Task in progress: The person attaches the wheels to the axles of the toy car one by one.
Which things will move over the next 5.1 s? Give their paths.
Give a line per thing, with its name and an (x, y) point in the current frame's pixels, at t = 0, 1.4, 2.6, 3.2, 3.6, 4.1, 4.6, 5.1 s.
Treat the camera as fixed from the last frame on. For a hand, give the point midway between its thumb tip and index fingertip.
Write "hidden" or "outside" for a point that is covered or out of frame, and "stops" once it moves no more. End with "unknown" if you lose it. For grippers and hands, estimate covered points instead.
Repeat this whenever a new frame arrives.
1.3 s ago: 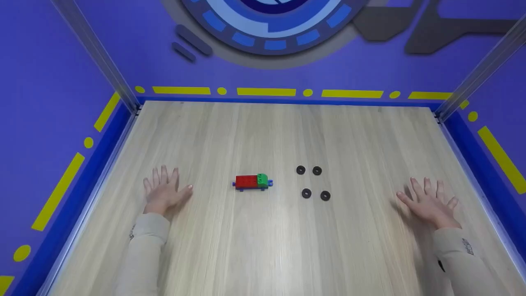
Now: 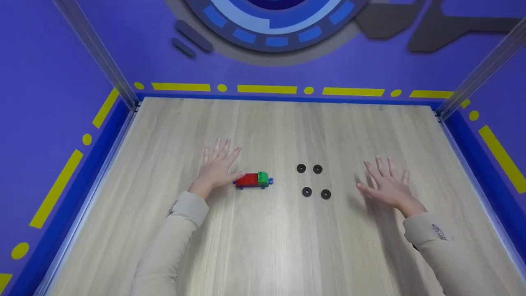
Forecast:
left hand: (246, 163) (262, 181) (262, 182) (262, 178) (259, 178) stops
right hand: (364, 176) (326, 195) stops

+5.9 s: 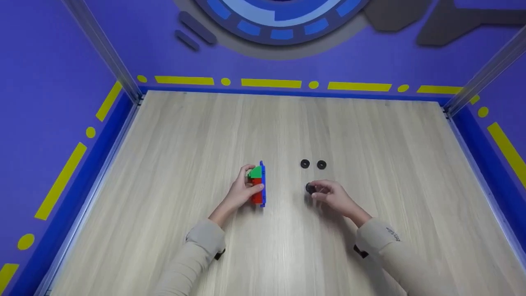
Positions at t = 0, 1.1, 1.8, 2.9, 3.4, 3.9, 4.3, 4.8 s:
red, green and blue toy truck: (257, 183) (269, 186) (276, 189) stops
black toy wheel: (311, 188) (293, 199) (288, 203) (287, 205) (287, 206) (287, 205) (287, 202) (287, 201)
left hand: (262, 177) (273, 179) (281, 182) (284, 184) (284, 185) (284, 185) (282, 182) (282, 181)
right hand: (313, 193) (294, 203) (289, 207) (287, 210) (286, 210) (286, 210) (288, 206) (287, 204)

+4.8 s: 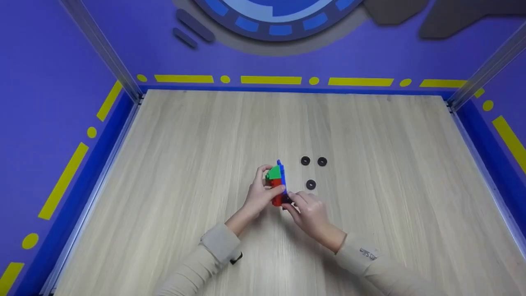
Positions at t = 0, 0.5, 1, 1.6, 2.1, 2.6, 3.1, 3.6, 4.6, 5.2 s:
red, green and blue toy truck: (277, 185) (277, 182) (275, 182) (277, 183) (268, 181) stops
black toy wheel: (287, 198) (286, 195) (284, 194) (286, 195) (278, 193) (273, 194) (274, 194) stops
left hand: (282, 179) (280, 176) (278, 176) (280, 176) (271, 175) stops
right hand: (287, 202) (286, 199) (285, 197) (285, 199) (292, 201) (308, 191) (319, 183) (324, 168) stops

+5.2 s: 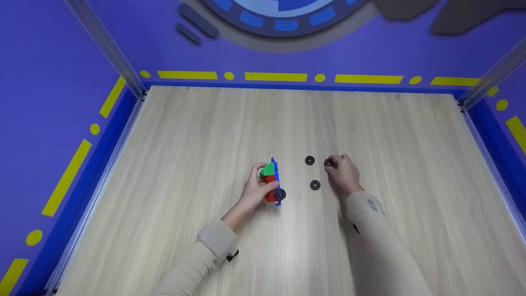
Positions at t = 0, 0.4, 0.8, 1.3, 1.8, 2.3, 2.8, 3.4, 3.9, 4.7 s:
black toy wheel: (329, 163) (331, 164) (328, 168) (321, 169) (310, 174) (298, 170) (294, 171) (292, 174) stops
left hand: (275, 175) (276, 176) (277, 176) (278, 177) (278, 178) (280, 178) (281, 178) stops
right hand: (330, 166) (332, 167) (328, 172) (320, 173) (310, 177) (299, 175) (295, 174) (293, 177) stops

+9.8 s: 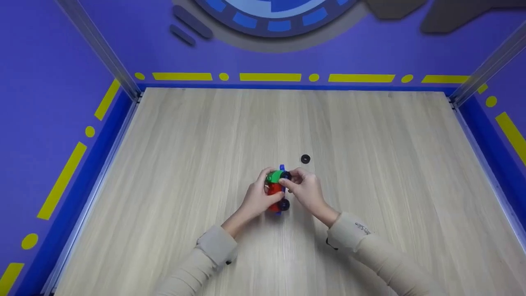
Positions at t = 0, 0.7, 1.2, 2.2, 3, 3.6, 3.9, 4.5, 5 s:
black toy wheel: (286, 176) (284, 179) (286, 181) (286, 195) hidden hidden hidden hidden hidden
left hand: (283, 183) (280, 185) (276, 184) (278, 193) (280, 197) (274, 186) (270, 184) (272, 189) (272, 189)
right hand: (286, 181) (286, 184) (287, 185) (288, 188) (288, 197) (295, 195) stops

